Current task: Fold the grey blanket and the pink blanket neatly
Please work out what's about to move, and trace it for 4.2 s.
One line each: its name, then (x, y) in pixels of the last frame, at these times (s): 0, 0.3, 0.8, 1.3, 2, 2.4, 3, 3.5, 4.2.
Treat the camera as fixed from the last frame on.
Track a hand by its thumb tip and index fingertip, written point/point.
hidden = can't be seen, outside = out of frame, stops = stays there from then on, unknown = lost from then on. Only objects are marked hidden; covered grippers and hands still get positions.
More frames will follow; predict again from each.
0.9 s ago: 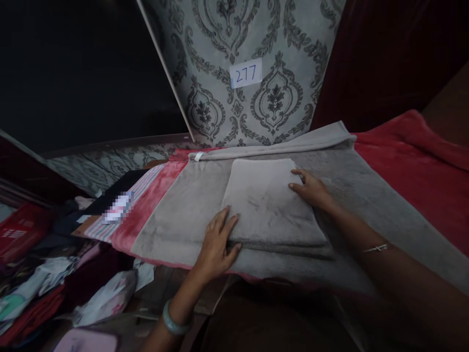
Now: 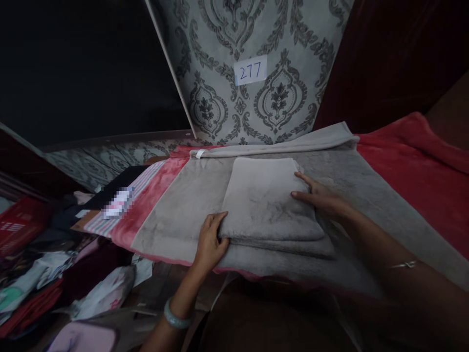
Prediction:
left hand: (222, 238)/(228, 212) (220, 240)/(230, 216) (238, 227)/(247, 212) (237, 227)/(246, 217) (257, 184)/(259, 174) (250, 170)/(252, 162) (250, 185)/(248, 172) (248, 194)/(243, 180) (249, 196)/(245, 181)
right hand: (291, 191)/(292, 174) (296, 194)/(294, 177) (290, 184)/(292, 170) (293, 176)/(291, 163) (254, 230)/(241, 209) (255, 230)/(241, 208) (258, 218)/(248, 202) (273, 204)/(267, 190) (253, 162)/(250, 164)

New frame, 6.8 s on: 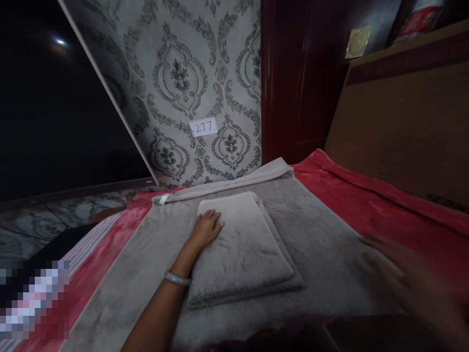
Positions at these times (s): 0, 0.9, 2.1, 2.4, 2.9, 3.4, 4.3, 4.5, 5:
left hand: (222, 224)/(222, 214) (241, 282)/(246, 251) (223, 206)/(223, 199) (221, 205)/(221, 198) (221, 223)/(221, 212) (207, 249)/(213, 236) (198, 261)/(193, 248) (192, 259)/(194, 250) (200, 264)/(193, 252)

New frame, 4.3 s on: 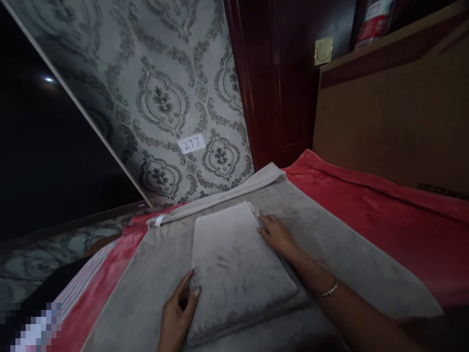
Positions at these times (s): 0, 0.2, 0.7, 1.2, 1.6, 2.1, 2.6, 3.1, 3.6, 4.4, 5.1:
left hand: (197, 288)/(192, 274) (191, 288)/(193, 275) (199, 292)/(193, 277) (193, 293)/(188, 276) (199, 251)/(188, 240) (200, 233)/(190, 225) (200, 237)/(195, 224) (201, 237)/(198, 227) (222, 242)/(222, 226) (233, 252)/(239, 238) (268, 333)/(279, 292)
right hand: (260, 228)/(256, 219) (265, 226)/(258, 217) (262, 232)/(264, 231) (260, 235)/(261, 230) (255, 238)/(251, 222) (253, 244)/(247, 232) (254, 244)/(248, 232) (254, 242)/(247, 232) (250, 246)/(244, 231) (276, 309)/(257, 278) (257, 260)/(242, 246)

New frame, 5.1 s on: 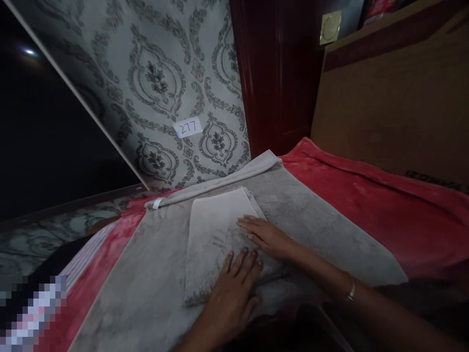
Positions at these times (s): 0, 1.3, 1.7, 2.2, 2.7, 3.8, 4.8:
left hand: (254, 297)/(265, 263) (209, 291)/(214, 265) (210, 291)/(216, 267) (209, 287)/(214, 264) (210, 285)/(214, 264) (190, 284)/(193, 267) (180, 301)/(193, 265)
right hand: (247, 237)/(234, 226) (197, 245)/(188, 235) (204, 213)/(200, 204) (219, 222)/(215, 210) (235, 240)/(228, 222) (290, 256)/(271, 237) (271, 267)/(257, 246)

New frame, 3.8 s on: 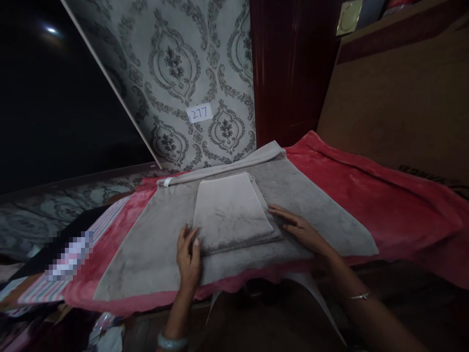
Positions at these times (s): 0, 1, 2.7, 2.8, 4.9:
left hand: (196, 239)/(198, 229) (186, 254)/(198, 229) (197, 237)/(204, 224) (197, 238)/(203, 223) (203, 247)/(206, 225)
right hand: (280, 227)/(266, 212) (263, 233)/(253, 218) (261, 238)/(252, 216) (261, 239)/(252, 217) unknown

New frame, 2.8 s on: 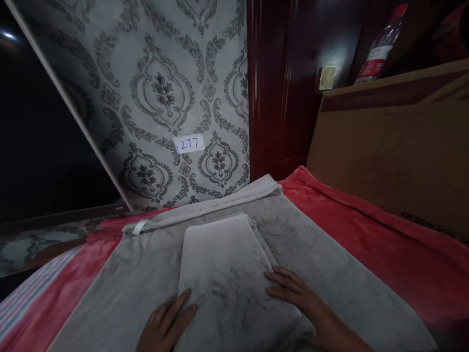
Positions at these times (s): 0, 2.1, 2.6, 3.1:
folded grey blanket: (229, 279) (240, 296) (241, 289) (233, 291)
left hand: (184, 340)/(195, 307) outside/(198, 311) outside/(198, 310) outside/(193, 306)

